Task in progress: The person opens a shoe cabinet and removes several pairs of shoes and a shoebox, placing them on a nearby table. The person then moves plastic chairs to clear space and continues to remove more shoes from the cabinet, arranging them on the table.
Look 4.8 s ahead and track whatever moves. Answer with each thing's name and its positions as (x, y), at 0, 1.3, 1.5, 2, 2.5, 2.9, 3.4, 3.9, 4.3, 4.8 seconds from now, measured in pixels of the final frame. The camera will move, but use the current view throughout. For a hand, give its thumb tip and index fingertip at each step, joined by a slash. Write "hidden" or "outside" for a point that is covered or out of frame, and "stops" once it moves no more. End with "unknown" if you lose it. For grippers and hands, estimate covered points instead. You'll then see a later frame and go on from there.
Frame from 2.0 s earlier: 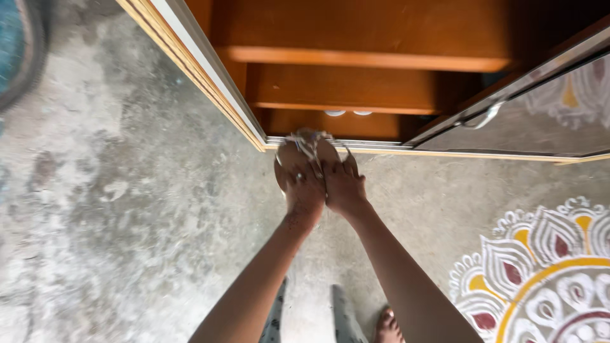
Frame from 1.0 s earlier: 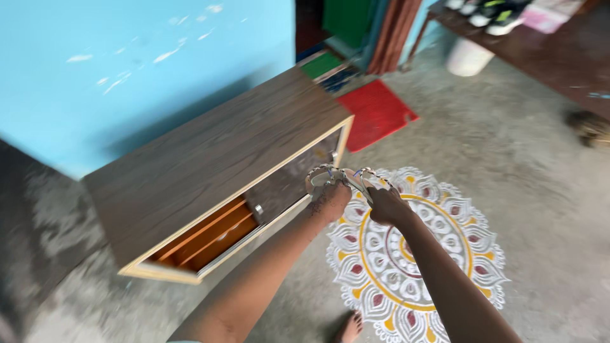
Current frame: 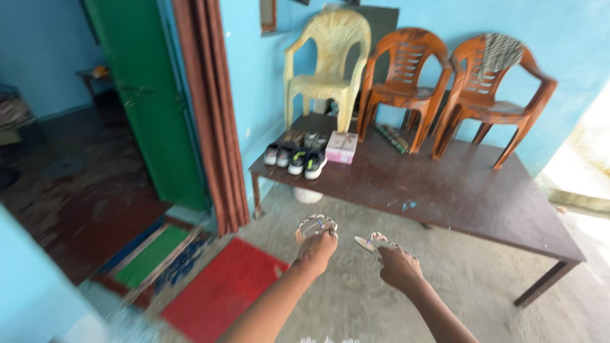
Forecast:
tan sandal with braided straps: (315, 232) (407, 186) (421, 183) (431, 188) (423, 187) (422, 183) (413, 185) (415, 183) (415, 171) (415, 171)
tan sandal with braided straps: (376, 246) (432, 179) (437, 175) (445, 187) (444, 185) (438, 181) (437, 182) (433, 179) (429, 172) (429, 172)
left hand: (326, 242)/(328, 238) (415, 193)/(417, 185) (428, 192)/(430, 184) (432, 210)/(433, 197) (432, 203)/(427, 192) (427, 199)/(426, 189) (421, 198)/(417, 190) (421, 199)/(418, 188) (413, 187)/(415, 180) (457, 196)/(464, 193)
right hand: (390, 272)/(383, 258) (430, 198)/(429, 189) (436, 199)/(436, 187) (436, 212)/(444, 202) (438, 208)/(448, 202) (430, 203)/(439, 196) (429, 202)/(440, 198) (426, 200)/(434, 193) (435, 198)/(443, 189) (477, 201)/(491, 193)

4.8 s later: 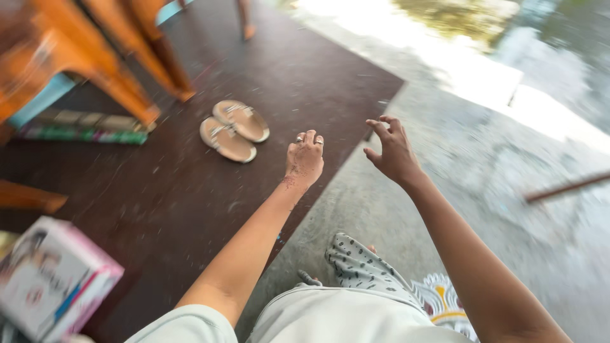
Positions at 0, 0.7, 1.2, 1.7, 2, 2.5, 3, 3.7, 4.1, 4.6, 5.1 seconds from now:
left hand: (318, 156)/(318, 141) outside outside unknown
right hand: (367, 153)/(370, 123) outside outside unknown

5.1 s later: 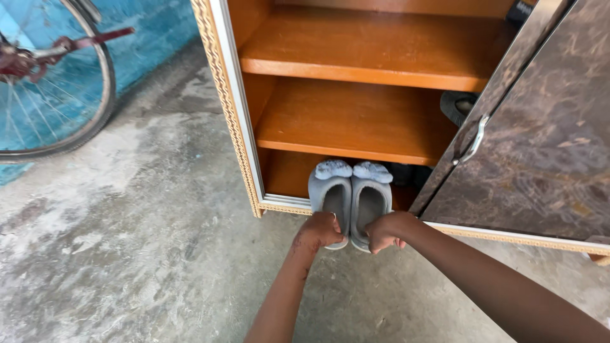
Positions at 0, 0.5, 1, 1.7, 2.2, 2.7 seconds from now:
gray-blue fuzzy slipper: (330, 200) (332, 202) (331, 192) (608, 194) hidden hidden
gray-blue fuzzy slipper: (371, 202) (372, 205) (376, 196) outside hidden hidden
left hand: (342, 240)/(333, 234) (338, 225)/(318, 226) (337, 217)/(318, 218) outside/(554, 237) unknown
right hand: (374, 251)/(377, 242) (366, 228)/(386, 235) (361, 223)/(385, 220) outside unknown

